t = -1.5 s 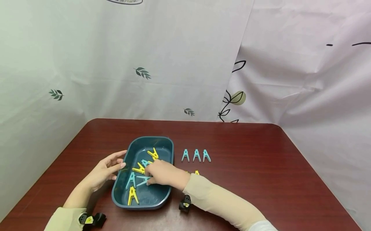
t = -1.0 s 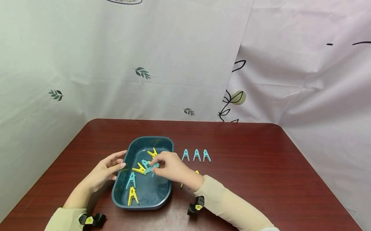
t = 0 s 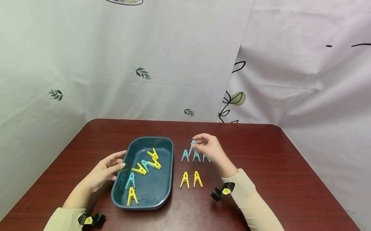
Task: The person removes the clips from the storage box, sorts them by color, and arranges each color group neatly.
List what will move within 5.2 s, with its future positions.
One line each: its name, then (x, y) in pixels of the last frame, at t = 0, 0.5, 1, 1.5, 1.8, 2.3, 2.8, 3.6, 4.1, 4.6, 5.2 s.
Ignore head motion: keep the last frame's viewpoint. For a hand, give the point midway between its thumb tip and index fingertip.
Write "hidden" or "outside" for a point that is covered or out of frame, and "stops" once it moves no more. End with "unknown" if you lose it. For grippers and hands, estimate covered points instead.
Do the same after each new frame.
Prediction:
light blue clip: (192, 147) (207, 145) (215, 150) (215, 155) stops
yellow clip: (155, 165) (155, 165) (155, 165) (155, 165) (155, 165) (155, 165) (155, 165) (155, 165) (152, 164) (150, 162) (149, 156)
right hand: (190, 144) (206, 142) (213, 148) (213, 153) (214, 152) (205, 143) (179, 141) (153, 166) (154, 169) (151, 165) (148, 156)

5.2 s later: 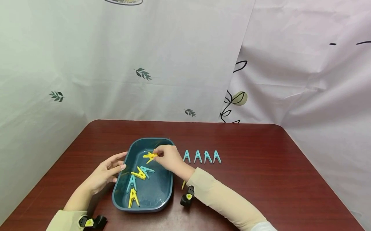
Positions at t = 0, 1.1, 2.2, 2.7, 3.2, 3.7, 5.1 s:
yellow clip: (150, 157) (183, 148) (210, 173) (211, 180) stops
right hand: (149, 157) (183, 142) (207, 167) (207, 175) (209, 172) (196, 164) (126, 206)

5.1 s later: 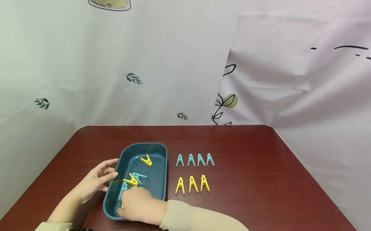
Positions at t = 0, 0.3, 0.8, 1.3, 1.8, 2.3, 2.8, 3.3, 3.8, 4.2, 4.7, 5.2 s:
yellow clip: (123, 205) hidden hidden hidden (125, 203) (132, 189) (150, 177) (176, 172) (192, 171) (204, 174) (213, 178) (216, 180)

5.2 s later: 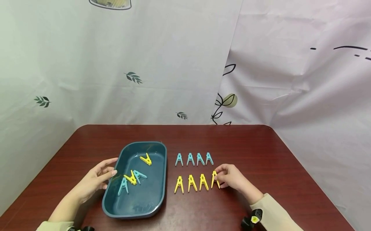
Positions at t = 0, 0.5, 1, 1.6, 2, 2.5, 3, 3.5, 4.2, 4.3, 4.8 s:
light blue clip: (139, 176) (139, 176) (139, 176) (139, 176) (139, 176) (139, 176) (138, 173) (137, 173) (138, 174) (138, 174) (144, 168)
right hand: (213, 178) (214, 179) (198, 168) (163, 162) (148, 164) (134, 168) (135, 178) (137, 181) (134, 178) (133, 177) (137, 169)

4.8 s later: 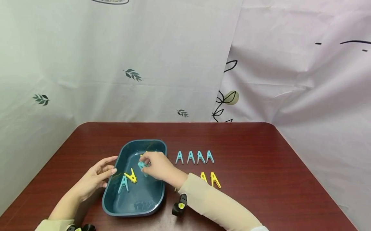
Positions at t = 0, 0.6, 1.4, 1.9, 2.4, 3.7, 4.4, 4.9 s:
light blue clip: (143, 167) (164, 165) (197, 157) (210, 151) (219, 152) (218, 157) stops
right hand: (136, 168) (159, 164) (194, 155) (209, 149) (217, 149) (207, 147) (157, 153) (142, 156)

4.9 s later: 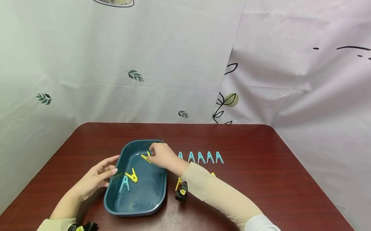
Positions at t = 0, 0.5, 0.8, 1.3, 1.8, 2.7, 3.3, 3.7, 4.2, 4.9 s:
yellow clip: (147, 158) (144, 157) (145, 157) (143, 158) (141, 163) (145, 157) (157, 157) (166, 162) (182, 167) (205, 169)
right hand: (144, 155) (141, 161) (143, 163) (144, 163) (144, 164) (141, 156) (153, 152) (162, 156) (177, 162) (202, 165)

